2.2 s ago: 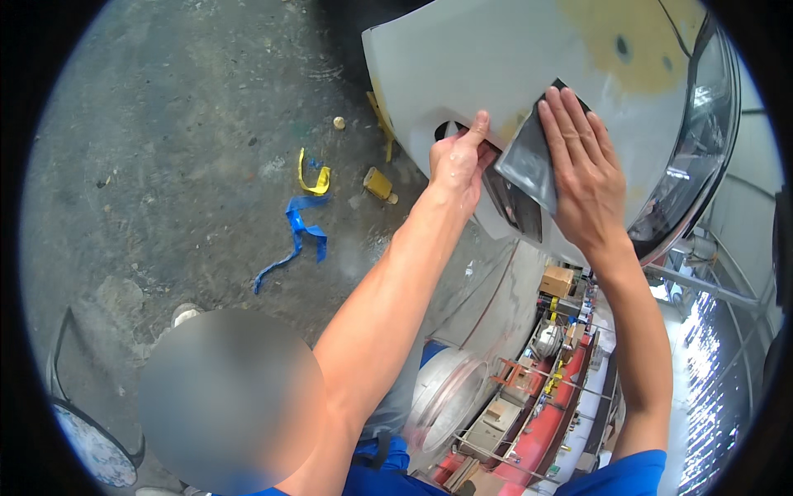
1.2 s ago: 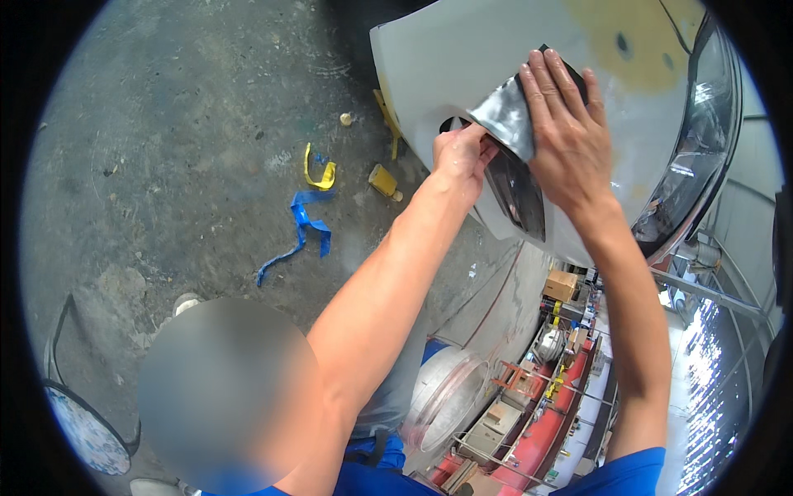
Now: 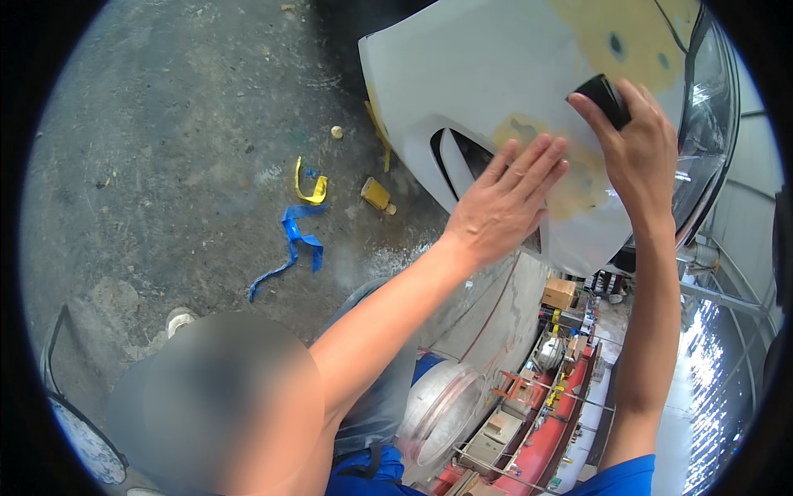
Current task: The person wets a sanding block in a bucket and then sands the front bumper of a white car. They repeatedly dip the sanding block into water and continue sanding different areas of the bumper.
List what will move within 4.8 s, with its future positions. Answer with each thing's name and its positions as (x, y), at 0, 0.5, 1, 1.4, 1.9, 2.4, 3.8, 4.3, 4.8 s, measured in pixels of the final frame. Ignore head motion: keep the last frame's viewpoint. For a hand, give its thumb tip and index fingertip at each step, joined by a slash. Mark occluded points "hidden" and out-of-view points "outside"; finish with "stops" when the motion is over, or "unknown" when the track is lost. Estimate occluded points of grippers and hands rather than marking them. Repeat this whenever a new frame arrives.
black sandpaper sheet: (602, 102) (560, 68) (561, 67) (549, 62) (548, 59) (576, 115) (572, 318) stops
left hand: (539, 211)/(552, 149) (527, 170)/(509, 146) (535, 164)/(522, 144) (542, 167)/(526, 149) (541, 168)/(530, 155) (541, 168)/(525, 157) (527, 159)/(456, 109) (540, 167)/(551, 115) (518, 160)/(518, 102)
right hand: (582, 98)/(611, 102) (550, 74)/(575, 64) (541, 70)/(572, 65) (536, 65)/(571, 66) (540, 74)/(576, 75) (567, 93)/(595, 95) (575, 314)/(586, 315) (419, 404)/(411, 398) (409, 405)/(398, 395)

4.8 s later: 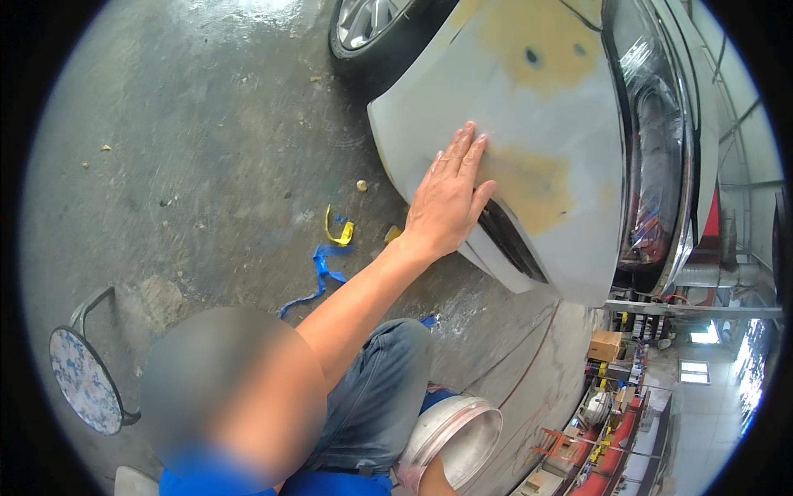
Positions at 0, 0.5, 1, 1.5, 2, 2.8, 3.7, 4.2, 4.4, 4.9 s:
black sandpaper sheet: (586, 349) (588, 353) (529, 171) (493, 163) (464, 153) (449, 152) (505, 169) (481, 153) (497, 167) (471, 154)
left hand: (490, 184)/(481, 135) (464, 182)/(440, 154) (458, 163)/(474, 170) (464, 172)/(470, 174) (455, 162)/(465, 168) (421, 150)/(429, 149) (452, 167)/(466, 174) (453, 167)/(463, 171) (450, 166)/(458, 169) (430, 160)/(457, 165)
right hand: (428, 444)/(419, 433) (591, 350)/(582, 331) (548, 175)/(521, 129) (506, 172)/(493, 128) (484, 160)/(465, 120) (401, 217)/(434, 150) (522, 173)/(502, 125) (498, 157)/(476, 117) (515, 169)/(494, 127) (488, 161)/(472, 118)

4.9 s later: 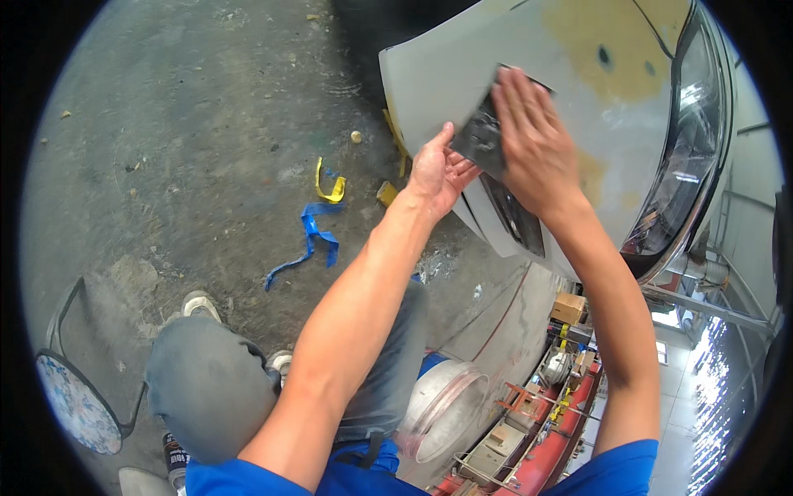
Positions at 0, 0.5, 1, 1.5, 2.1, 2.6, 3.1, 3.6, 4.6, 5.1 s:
black sandpaper sheet: (498, 124) (497, 126) (517, 140) (551, 171) (529, 141) (531, 146) (496, 130) (553, 139) (491, 255) (399, 373)
left hand: (444, 119)/(471, 128) (417, 111)/(465, 136) (398, 98)/(448, 122) (412, 110)/(452, 135) (418, 101)/(466, 128) (423, 105)/(474, 131) (418, 100)/(477, 132) (415, 95)/(463, 129) (378, 87)/(379, 88) (552, 184)/(588, 176)
right hand: (515, 134)/(505, 86) (521, 140)/(508, 91) (536, 151)/(526, 99) (565, 181)/(550, 133) (545, 153)/(531, 104) (548, 158)/(534, 107) (518, 144)/(502, 97) (570, 153)/(562, 96) (476, 262)/(476, 241) (398, 377)/(389, 366)

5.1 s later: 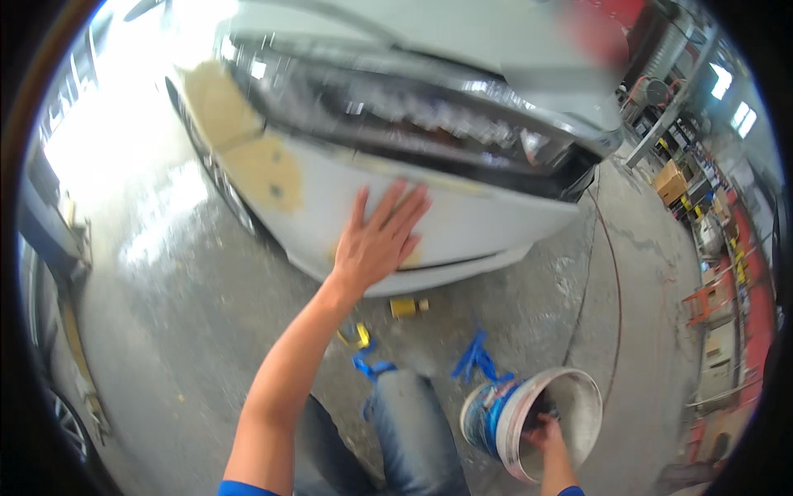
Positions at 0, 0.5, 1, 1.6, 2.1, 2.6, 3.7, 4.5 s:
black sandpaper sheet: (540, 410) (531, 401) (552, 273) (542, 304) (556, 402) (546, 393) (495, 241) (487, 246)
left hand: (414, 236)/(423, 199) (408, 244)/(414, 208) (385, 252)/(405, 215) (445, 224)/(477, 195) (437, 217)/(468, 197) (419, 214)/(455, 196) (414, 207)/(438, 197) (410, 210)/(421, 204)
right hand: (540, 415)/(530, 410) (537, 416)/(525, 415) (560, 270)/(544, 260) (542, 302)/(530, 297) (559, 396)/(551, 394) (550, 390)/(552, 385) (502, 249)/(513, 210) (489, 247)/(465, 212)

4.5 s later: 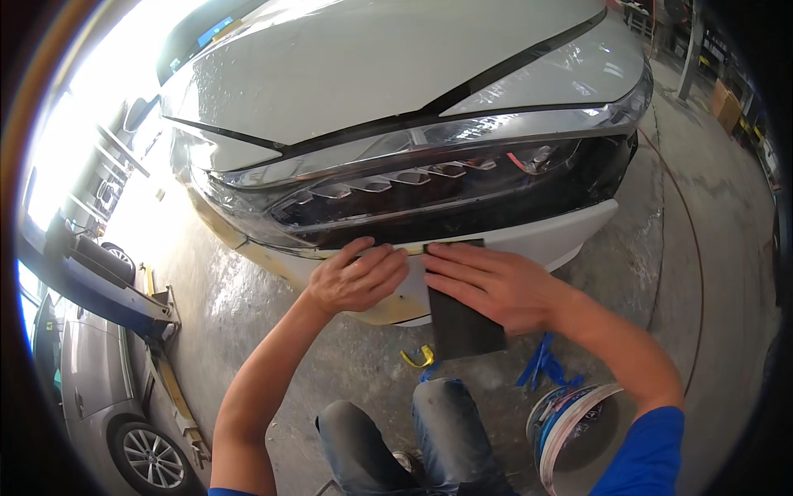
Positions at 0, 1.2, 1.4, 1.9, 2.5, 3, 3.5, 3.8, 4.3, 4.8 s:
black sandpaper sheet: (463, 303) (569, 251) (418, 271) (341, 284) (480, 255) (489, 260) (431, 274) (466, 277) (519, 252) (509, 260)
left hand: (390, 272)/(397, 266) (383, 266)/(388, 265) (379, 268)/(385, 266) (300, 274)/(311, 249) (299, 269)/(308, 242) (296, 267)/(305, 240) stops
right hand: (469, 301)/(431, 274) (565, 258)/(588, 219) (426, 273)/(457, 242) (359, 274)/(397, 252) (439, 256)/(495, 256) (461, 261)/(508, 263) (422, 256)/(468, 279) (458, 264)/(478, 278) (507, 248)/(509, 257) (497, 253)/(503, 260)

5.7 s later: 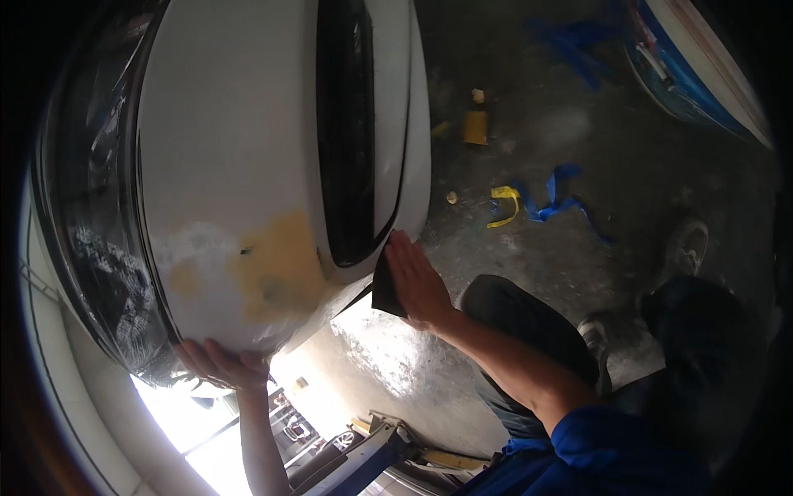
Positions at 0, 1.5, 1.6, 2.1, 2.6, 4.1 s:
black sandpaper sheet: (388, 283) (389, 295) (407, 284) (426, 200) (425, 176) (419, 224)
right hand: (395, 292)/(391, 243) (388, 311)/(386, 257) (410, 296)/(392, 252) (438, 215)/(407, 178) (434, 195)/(410, 153) (435, 231)/(412, 190)

